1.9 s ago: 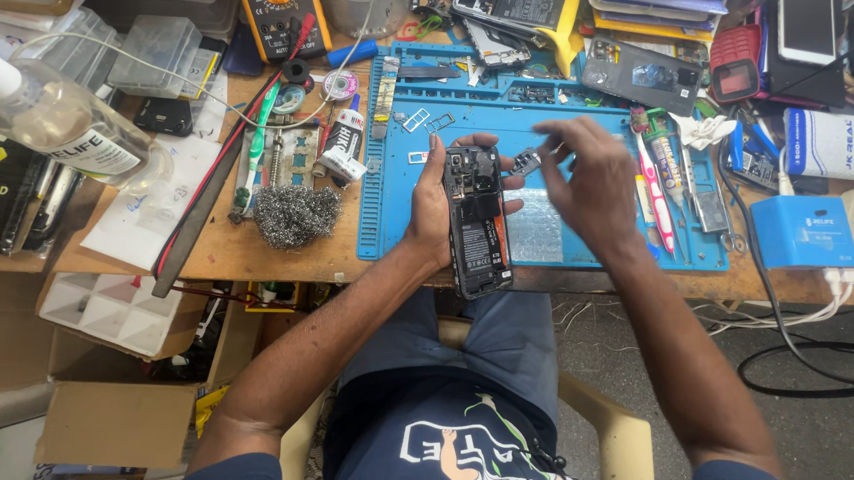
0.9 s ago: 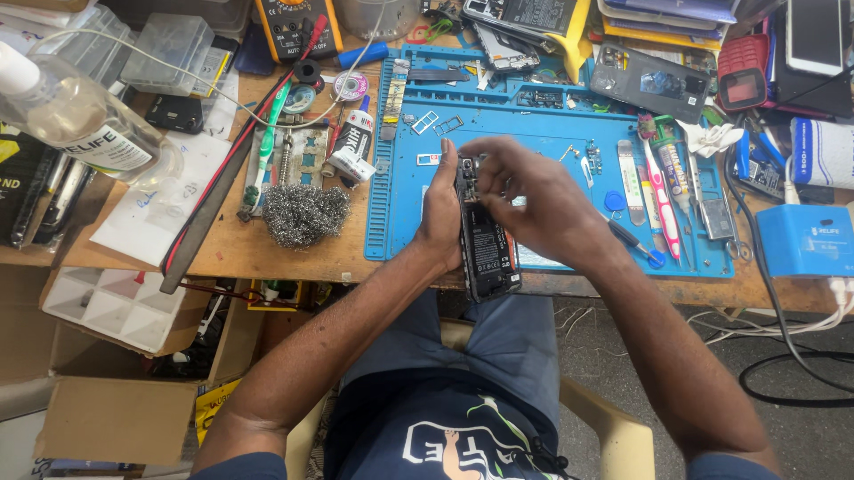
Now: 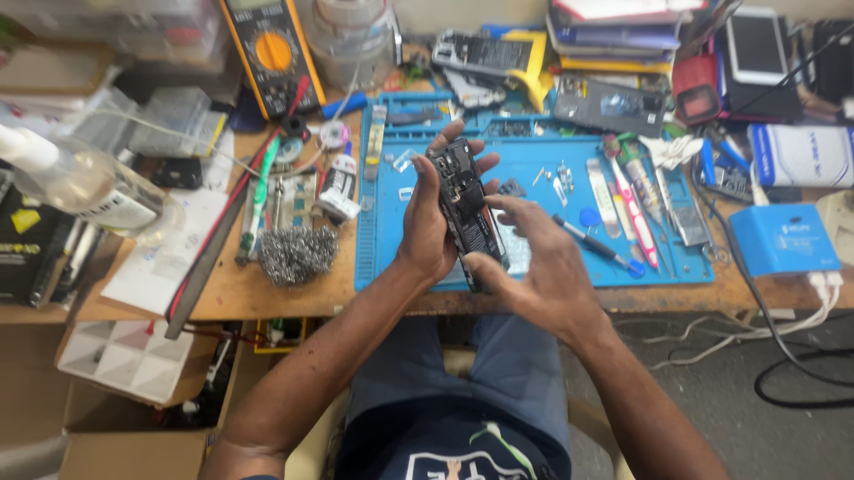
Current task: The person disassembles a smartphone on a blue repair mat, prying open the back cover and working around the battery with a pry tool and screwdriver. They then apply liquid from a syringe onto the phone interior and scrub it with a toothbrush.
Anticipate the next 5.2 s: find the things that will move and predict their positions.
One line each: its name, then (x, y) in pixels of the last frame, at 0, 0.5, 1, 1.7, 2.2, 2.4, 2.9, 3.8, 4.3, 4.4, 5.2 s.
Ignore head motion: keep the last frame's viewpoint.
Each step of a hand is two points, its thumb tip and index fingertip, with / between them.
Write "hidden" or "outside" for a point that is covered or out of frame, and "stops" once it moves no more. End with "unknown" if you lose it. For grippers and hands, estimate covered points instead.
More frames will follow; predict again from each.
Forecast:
opened smartphone with exposed battery: (467, 213) (495, 167) (509, 174) (520, 172) (460, 169) (448, 186) (448, 212) (457, 216) (463, 223) stops
black phone midframe: (467, 211) (506, 167) (522, 171) (533, 169) (468, 168) (456, 182) (521, 123) (557, 146) stops
left hand: (417, 161)/(458, 126) (535, 225)/(500, 113) (547, 218)/(516, 119) (559, 218)/(525, 116) (457, 136)/(443, 75) (383, 140)/(422, 95) (366, 161)/(421, 133) (428, 191)/(461, 168) (479, 229)/(466, 191) stops
right hand: (476, 254)/(493, 196) (521, 200)/(518, 163) (538, 196)/(536, 152) (551, 190)/(541, 150) (497, 214)/(519, 119) (475, 245)/(491, 160) (539, 186)/(558, 135) (503, 257)/(503, 227) (488, 196)/(471, 164) stops

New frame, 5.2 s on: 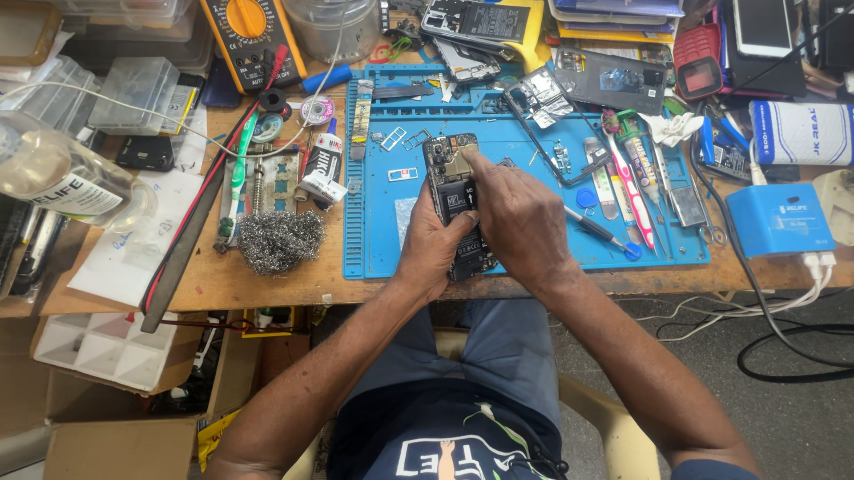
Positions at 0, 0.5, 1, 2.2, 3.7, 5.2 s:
opened smartphone with exposed battery: (459, 207) (461, 206) (459, 206) (455, 202) (447, 197) (463, 245)
left hand: (477, 214)/(465, 169) (476, 212)/(467, 171) (478, 212)/(466, 168) (445, 181)/(460, 162) (459, 205)/(447, 154) (458, 300)/(489, 221)
right hand: (480, 183)/(469, 148) (501, 174)/(492, 129) (473, 182)/(457, 148) (517, 221)/(536, 174) (503, 249)/(506, 217) (697, 400)/(739, 422)

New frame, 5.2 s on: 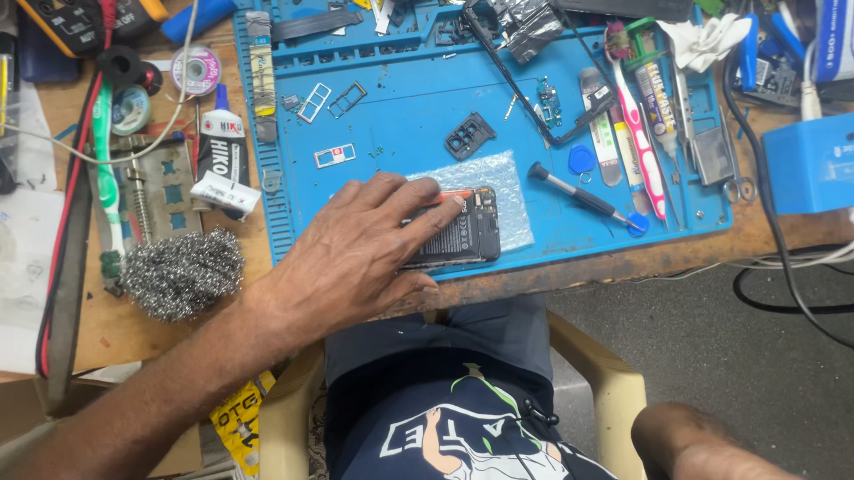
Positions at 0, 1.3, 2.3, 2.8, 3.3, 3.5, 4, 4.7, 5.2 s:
long metal tweezers: (685, 113) (685, 113) (780, 193) (833, 237) (634, 172) (610, 173) (594, 192) (592, 205) (594, 196)
left hand: (429, 290)/(457, 195) (425, 290)/(451, 201) (437, 308)/(447, 250) (455, 340)/(467, 291) (453, 274)/(464, 209) (450, 278)/(466, 205) stops
right hand: (717, 478)/outside (790, 177)/(799, 152) (682, 105)/(693, 59) (769, 262)/(802, 216) (539, 202)/(565, 173) (520, 198)/(536, 172) (510, 204)/(522, 187) stops

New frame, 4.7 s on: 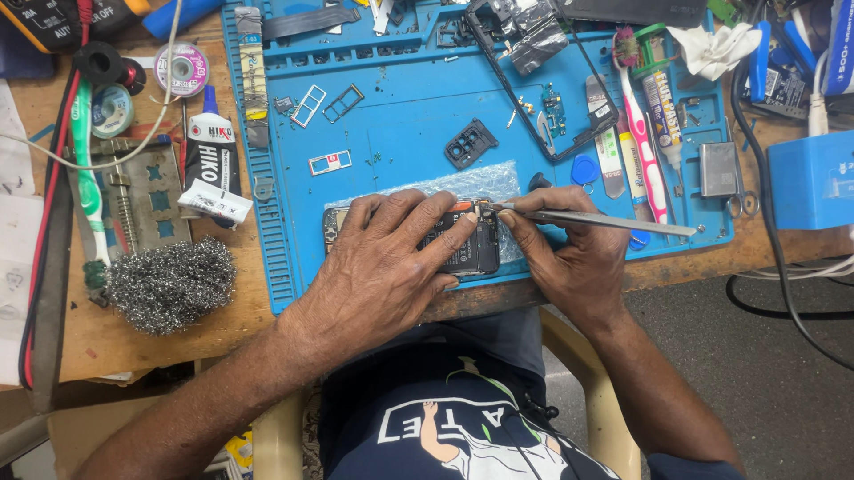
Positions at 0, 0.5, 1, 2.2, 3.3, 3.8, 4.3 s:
long metal tweezers: (594, 219) (596, 210) (595, 208) (597, 211) (596, 208) (595, 211) (652, 201)
right hand: (507, 220)/(520, 203) (509, 216)/(524, 200) (509, 215)/(523, 199) (513, 214)/(528, 198) (509, 215)/(523, 199) (508, 216)/(524, 200) (552, 197)/(562, 183)

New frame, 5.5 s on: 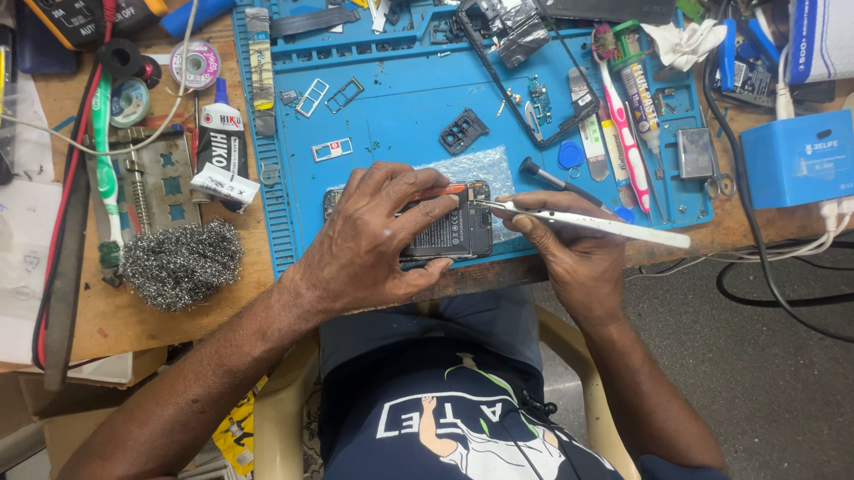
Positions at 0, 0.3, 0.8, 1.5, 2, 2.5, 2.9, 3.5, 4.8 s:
long metal tweezers: (584, 223) (584, 226) (578, 202) (586, 189) (594, 167) (605, 204) (578, 208) (575, 211) (637, 176)
left hand: (441, 266)/(453, 198) (439, 263)/(452, 197) (443, 262)/(457, 199) (442, 263)/(459, 201) (435, 263)/(460, 185) (436, 270)/(463, 192) (438, 272)/(457, 184) (439, 275)/(458, 188) (436, 265)/(450, 180)
right hand: (518, 220)/(516, 201) (519, 217)/(516, 197) (523, 209)/(520, 189) (520, 188)/(523, 168) (526, 171)/(526, 157) (521, 205)/(533, 185) (501, 212)/(509, 192) (502, 215)/(507, 198) (582, 207)/(585, 190)

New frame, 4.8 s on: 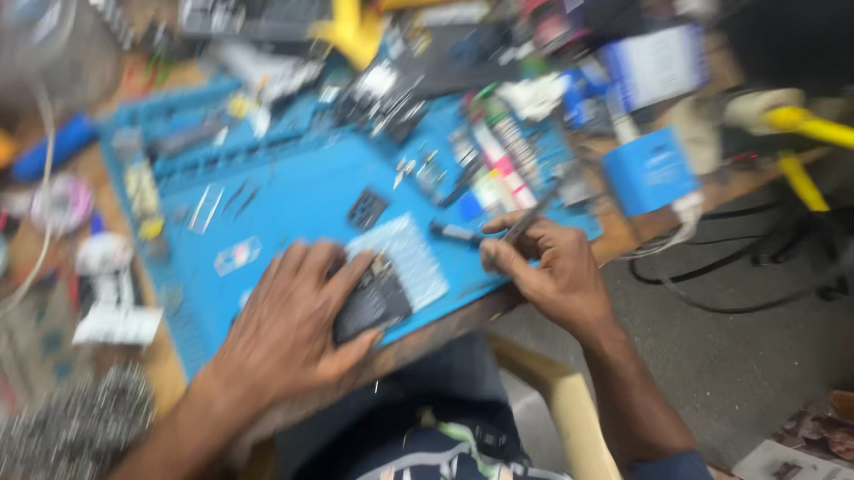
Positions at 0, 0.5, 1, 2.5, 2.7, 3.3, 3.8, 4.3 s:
long metal tweezers: (528, 217) (552, 149) stops
pink and white toothbrush: (502, 167) (489, 150) hidden outside (455, 298) (440, 266) (429, 285) (425, 280)
left hand: (373, 338)/(367, 251) (374, 326)/(364, 230) unknown
right hand: (494, 246)/(494, 229) (519, 184)/(526, 171) (329, 154)/(288, 77) (159, 456)/(38, 445) (463, 317)/(459, 269) (470, 306)/(443, 252) (463, 317)/(431, 263) (451, 307)/(421, 254)

